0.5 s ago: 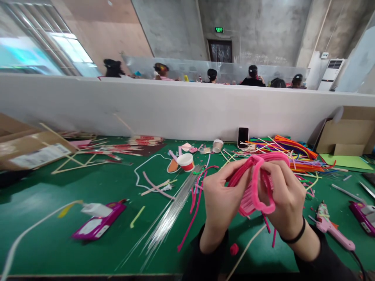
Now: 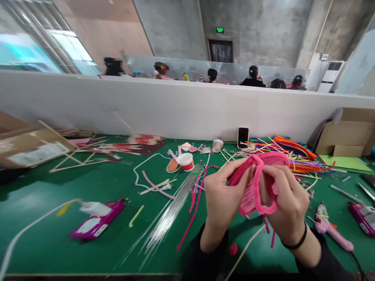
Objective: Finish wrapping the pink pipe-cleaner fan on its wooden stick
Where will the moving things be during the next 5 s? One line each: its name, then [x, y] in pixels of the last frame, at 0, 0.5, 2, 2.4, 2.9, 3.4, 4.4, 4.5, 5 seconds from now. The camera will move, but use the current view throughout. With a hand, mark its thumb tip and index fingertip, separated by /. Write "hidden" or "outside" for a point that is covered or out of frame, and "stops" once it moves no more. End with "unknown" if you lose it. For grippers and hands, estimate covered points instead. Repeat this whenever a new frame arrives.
pink pipe-cleaner fan: [254, 181] [257, 184] [250, 193] [255, 196] [256, 190] [261, 167] [265, 177] [266, 176] [267, 181]
pink pipe cleaner: [258, 201] [265, 207] [263, 232] [268, 208] [272, 170] [266, 145] [272, 138] [271, 136] [281, 132]
left hand: [251, 167]/[253, 160] [253, 167]/[256, 161] [258, 215]/[263, 212] [259, 219]/[263, 216] [257, 209]/[265, 204] [255, 162]/[259, 158] [267, 171]/[267, 167] [271, 177]/[267, 172] [272, 182]/[265, 178]
right hand: [265, 175]/[259, 171] [265, 177]/[260, 174] [265, 202]/[267, 208] [269, 181]/[270, 186] [273, 138]/[278, 144] [293, 128]/[272, 141] [267, 135]/[270, 146] [263, 138]/[268, 148] [268, 141]/[275, 153]

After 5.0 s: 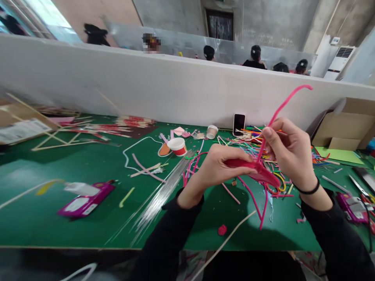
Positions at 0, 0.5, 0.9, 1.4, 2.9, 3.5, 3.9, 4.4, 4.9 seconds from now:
pink pipe-cleaner fan: [255, 171] [253, 158] [250, 150] [248, 149] [241, 136] [234, 129] [234, 127] [236, 128] [241, 133]
pink pipe cleaner: [274, 117] [318, 151] [301, 185] [269, 209] [265, 152] [259, 136] [258, 138] [257, 130] [261, 138]
left hand: [260, 172]/[254, 167] [253, 155]/[249, 153] [244, 144]/[246, 133] [239, 144]/[245, 135] [239, 133]/[238, 126] [232, 131]/[231, 122] [231, 132]/[231, 124] [232, 131]/[233, 123] [239, 136]/[241, 129]
right hand: [257, 127]/[265, 142] [280, 161]/[276, 160] [262, 175]/[259, 170] [249, 174]/[242, 164] [249, 150]/[251, 146] [237, 133]/[233, 124] [235, 133]/[232, 124] [248, 135]/[246, 133] [256, 141]/[249, 144]

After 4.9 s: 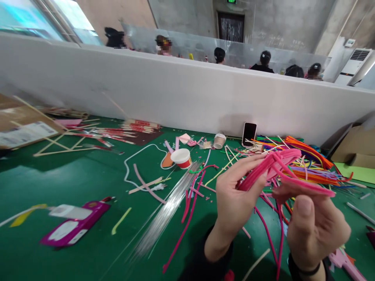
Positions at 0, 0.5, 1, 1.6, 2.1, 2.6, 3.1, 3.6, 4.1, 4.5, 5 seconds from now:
pink pipe-cleaner fan: [270, 167] [276, 170] [283, 176] [278, 209] [270, 187] [273, 183] [273, 184] [268, 186] [266, 188] [268, 195] [266, 198]
pink pipe cleaner: [305, 185] [296, 185] [344, 190] [278, 184] [278, 167] [283, 163] [280, 166] [279, 175] [316, 183] [241, 167] [261, 133]
left hand: [265, 170]/[270, 162] [272, 174]/[276, 165] [314, 228]/[330, 193] [281, 170]/[282, 163] [269, 157]/[274, 155] [268, 156]/[275, 156] [268, 156]/[274, 156] [271, 163]/[274, 158] [265, 161]/[267, 154] [272, 167]/[269, 158] [272, 171]/[271, 167]
right hand: [298, 191]/[283, 189] [275, 193]/[269, 198] [318, 196]/[307, 176] [300, 177]/[294, 171] [281, 177]/[276, 169] [286, 172]/[282, 164] [282, 174]/[281, 164] [287, 190]/[274, 185] [340, 205]/[334, 185] [277, 175]/[276, 162] [275, 167]/[277, 171]

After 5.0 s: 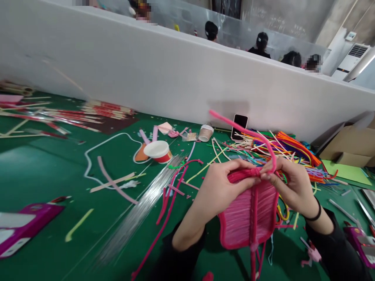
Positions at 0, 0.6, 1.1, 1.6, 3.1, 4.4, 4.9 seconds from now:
pink pipe-cleaner fan: [250, 209] [255, 208] [263, 177] [271, 193] [261, 182] [271, 184] [279, 192]
pink pipe cleaner: [249, 133] [243, 141] [253, 114] [265, 142] [264, 176] [295, 235] [264, 249]
left hand: [259, 177]/[258, 172] [259, 183]/[260, 177] [265, 165]/[267, 156] [272, 181]/[276, 180] [262, 156]/[258, 137] [263, 156]/[266, 155] [277, 163]/[282, 168]
right hand: [263, 174]/[264, 179] [253, 159]/[260, 161] [269, 138]/[269, 142] [274, 152]/[262, 151] [265, 193]/[257, 178] [306, 219]/[306, 208] [282, 208]/[288, 201]

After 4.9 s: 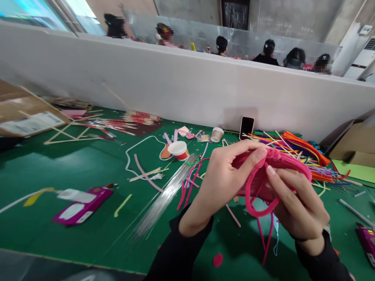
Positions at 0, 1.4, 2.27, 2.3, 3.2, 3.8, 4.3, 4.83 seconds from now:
pink pipe-cleaner fan: [270, 172] [272, 173] [287, 206] [292, 211] [295, 214] [286, 199] [279, 187] [267, 173]
pink pipe cleaner: [255, 211] [261, 205] [263, 233] [266, 239] [297, 154] [301, 144] [350, 99] [315, 202]
left hand: [267, 148]/[273, 154] [268, 150]/[268, 156] [279, 182]/[274, 183] [284, 190]/[278, 190] [292, 205]/[288, 195] [281, 179]/[276, 180] [277, 165]/[274, 168] [269, 144]/[273, 144]
right hand: [274, 188]/[271, 173] [273, 173]/[273, 180] [298, 179]/[292, 188] [293, 183]/[290, 194] [306, 113]/[305, 129] [286, 162]/[281, 165] [297, 133]/[293, 146] [287, 164]/[281, 165]

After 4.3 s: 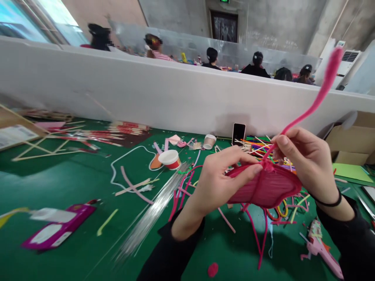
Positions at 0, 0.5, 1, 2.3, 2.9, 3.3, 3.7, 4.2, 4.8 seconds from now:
pink pipe-cleaner fan: [264, 185] [254, 174] [255, 169] [258, 181] [255, 180] [255, 178] stops
pink pipe cleaner: [311, 109] [294, 195] [263, 194] [252, 202] [260, 196] [266, 184] [267, 179] [267, 179] [273, 177]
left hand: [262, 166]/[259, 169] [255, 148]/[259, 148] [256, 145]/[254, 146] [261, 164]/[265, 165] [258, 162]/[260, 161] [259, 160]/[259, 158] stops
right hand: [275, 137]/[274, 148] [271, 164]/[266, 165] [259, 186]/[249, 175] [268, 189]/[260, 180] [266, 183]/[261, 179] [264, 178]/[261, 178] [264, 173]/[262, 174] [263, 172]/[262, 173] [265, 173]/[263, 165]

